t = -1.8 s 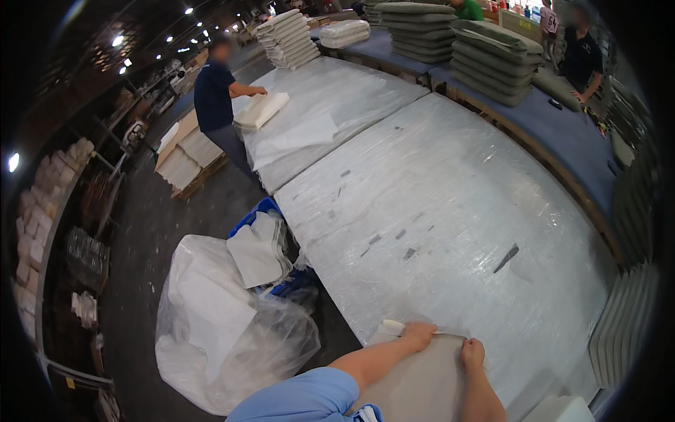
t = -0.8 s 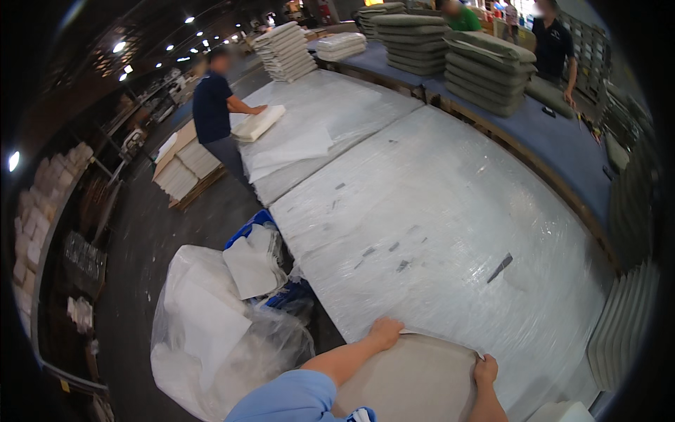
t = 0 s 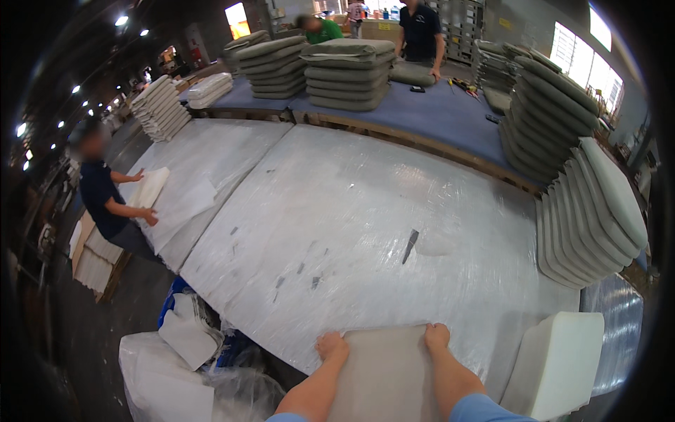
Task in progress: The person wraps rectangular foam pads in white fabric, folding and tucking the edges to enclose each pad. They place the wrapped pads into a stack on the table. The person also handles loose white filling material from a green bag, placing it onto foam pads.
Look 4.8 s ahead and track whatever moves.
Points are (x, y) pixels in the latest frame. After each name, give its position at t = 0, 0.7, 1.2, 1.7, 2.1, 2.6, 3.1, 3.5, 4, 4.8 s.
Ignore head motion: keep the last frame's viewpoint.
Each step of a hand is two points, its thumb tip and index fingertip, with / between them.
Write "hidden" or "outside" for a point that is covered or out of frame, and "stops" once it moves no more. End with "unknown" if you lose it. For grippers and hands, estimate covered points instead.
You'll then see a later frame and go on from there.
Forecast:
beige fabric-covered cushion: (386, 378) (382, 392) (382, 391) (384, 394) (384, 397) (390, 392) (390, 396) (388, 393) (389, 385) (470, 374)
left hand: (342, 338)/(338, 337) (351, 340)/(345, 339) (351, 335)/(349, 332) (362, 373)/(359, 358) (355, 358)/(358, 348) (335, 384)/(308, 366) (339, 351)/(305, 337) (325, 358)/(304, 350) (328, 409)/(320, 379) outside/(454, 401)
right hand: (428, 324)/(430, 331) (430, 318)/(432, 326) (430, 319)/(432, 326) (399, 382)/(403, 365) (397, 357)/(397, 344) (437, 378)/(455, 361) (427, 340)/(442, 349) (435, 338)/(445, 344) (455, 392)/(457, 380) (480, 334)/(488, 301)

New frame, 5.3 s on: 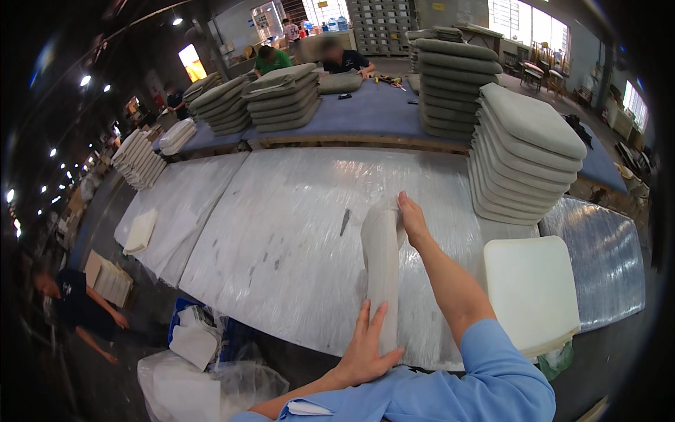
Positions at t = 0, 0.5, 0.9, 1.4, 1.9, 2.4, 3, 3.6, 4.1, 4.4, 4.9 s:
left hand: (400, 352)/(380, 305) (367, 201)/(363, 194) (384, 203)/(392, 201) (386, 203)/(392, 206) (375, 204)/(380, 204) (359, 197)/(365, 201) (374, 175)/(375, 186) (373, 171)/(383, 194) (378, 185)/(393, 207) (380, 183)/(389, 207) (380, 192)/(383, 208)
right hand: (401, 191)/(393, 204) (399, 179)/(399, 203) (405, 178)/(406, 201) (388, 179)/(395, 194) (377, 177)/(383, 189) (389, 191)/(381, 199) (393, 195)/(387, 208) (401, 188)/(398, 192) (393, 174)/(397, 192) (386, 173)/(395, 189) (380, 176)/(384, 182)

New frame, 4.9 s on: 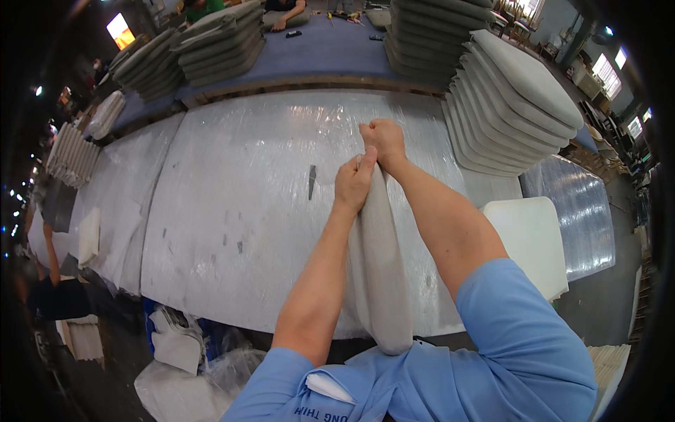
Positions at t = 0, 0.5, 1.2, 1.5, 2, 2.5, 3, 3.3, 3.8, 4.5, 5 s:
beige fabric-covered cushion: (384, 258) (360, 261) (333, 287) (361, 267) (350, 274) (350, 276) (363, 254) (369, 256) (375, 254) (376, 258) (379, 252)
left hand: (374, 152)/(375, 170) (348, 153)/(353, 162) (260, 307)/(278, 303) (308, 303)/(320, 299) (335, 290)/(340, 270) (320, 236)/(301, 210) (325, 186)/(312, 166) (327, 179)/(325, 166) (339, 164)/(348, 167) stops
right hand: (365, 126)/(368, 133) (326, 129)/(339, 145) (395, 254)/(392, 259) (415, 268)/(421, 227) (370, 344)/(381, 292) (340, 247)/(340, 214) (343, 161)/(337, 155) (354, 167)/(346, 158) (357, 155)/(353, 157) (337, 151)/(354, 160) (356, 140)/(356, 155)

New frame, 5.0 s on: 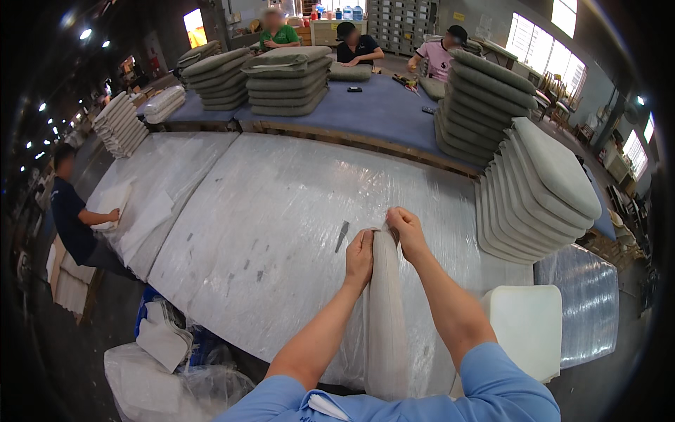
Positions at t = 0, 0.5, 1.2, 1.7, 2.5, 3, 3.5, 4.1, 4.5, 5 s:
beige fabric-covered cushion: (386, 312) (389, 308) (397, 304) (395, 307) (396, 312) (394, 302) (398, 302) (397, 302) (389, 308) (392, 310)
left hand: (369, 228)/(380, 230) (373, 213)/(375, 217) (395, 210)/(389, 219) (407, 219)/(406, 229) (407, 218)/(412, 233) (386, 215)/(390, 219) (400, 204)/(393, 212) (405, 205)/(405, 217) (417, 229)/(407, 238) (411, 220)/(402, 236)
right hand: (389, 210)/(386, 224) (395, 222)/(388, 233) (406, 223)/(404, 237) (412, 208)/(409, 220) (402, 202)/(408, 216) (411, 215)/(401, 221) (412, 221)/(404, 235) (423, 214)/(416, 221) (398, 200)/(406, 216) (394, 198)/(401, 212)

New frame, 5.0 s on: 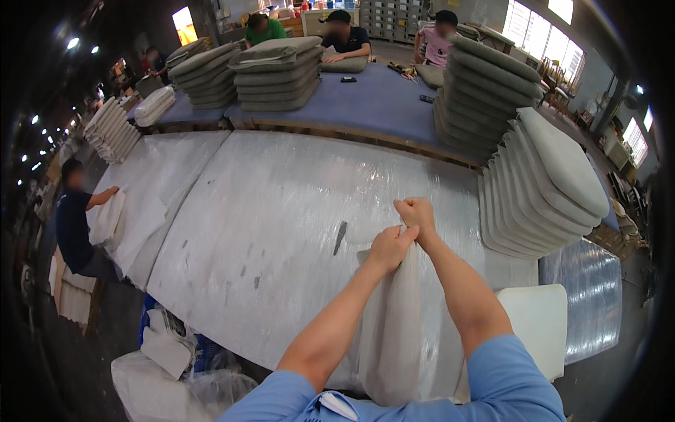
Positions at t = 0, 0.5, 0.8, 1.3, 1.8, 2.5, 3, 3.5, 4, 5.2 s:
beige fabric-covered cushion: (394, 322) (386, 315) (379, 315) (339, 316) (342, 338) (351, 381) (355, 377) (354, 383) (353, 380) (363, 373)
left hand: (415, 228)/(406, 244) (395, 228)/(393, 240) (381, 223)/(385, 234) (285, 251)/(281, 247) (299, 367)/(294, 359) (288, 385)/(285, 373) (316, 374)/(292, 347) (324, 352)/(292, 334) (323, 334)/(292, 318) (335, 324)/(328, 316)
right hand: (397, 202)/(404, 217) (408, 213)/(410, 225) (420, 322)/(422, 331) (408, 339)/(393, 344) (416, 312)/(417, 308) (425, 401)/(436, 391) (400, 390)/(424, 376) (396, 363)/(425, 359) (396, 346)/(419, 348) (399, 336)/(414, 344)

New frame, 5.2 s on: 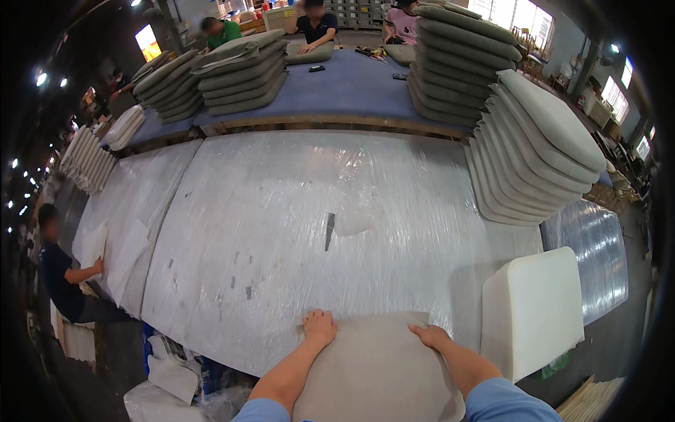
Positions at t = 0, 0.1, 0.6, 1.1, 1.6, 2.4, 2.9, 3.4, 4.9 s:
beige fabric-covered cushion: (378, 371) (379, 370) (382, 373) (384, 373) (374, 364) (368, 365) (363, 363) (371, 361) (352, 374)
left hand: (339, 324)/(331, 316) (341, 321)/(332, 313) (357, 315)/(354, 310) (354, 317)/(352, 315) (353, 311)/(349, 314) (318, 317)/(316, 315) (317, 317)/(315, 314) (303, 370)/(289, 358) (311, 364)/(282, 356)
right hand: (410, 327)/(426, 332) (410, 327)/(426, 332) (397, 321)/(401, 305) (399, 315)/(405, 315) (402, 300)/(405, 306) (412, 302)/(417, 304) (414, 297)/(417, 302) (422, 348)/(441, 335) (397, 350)/(420, 359)

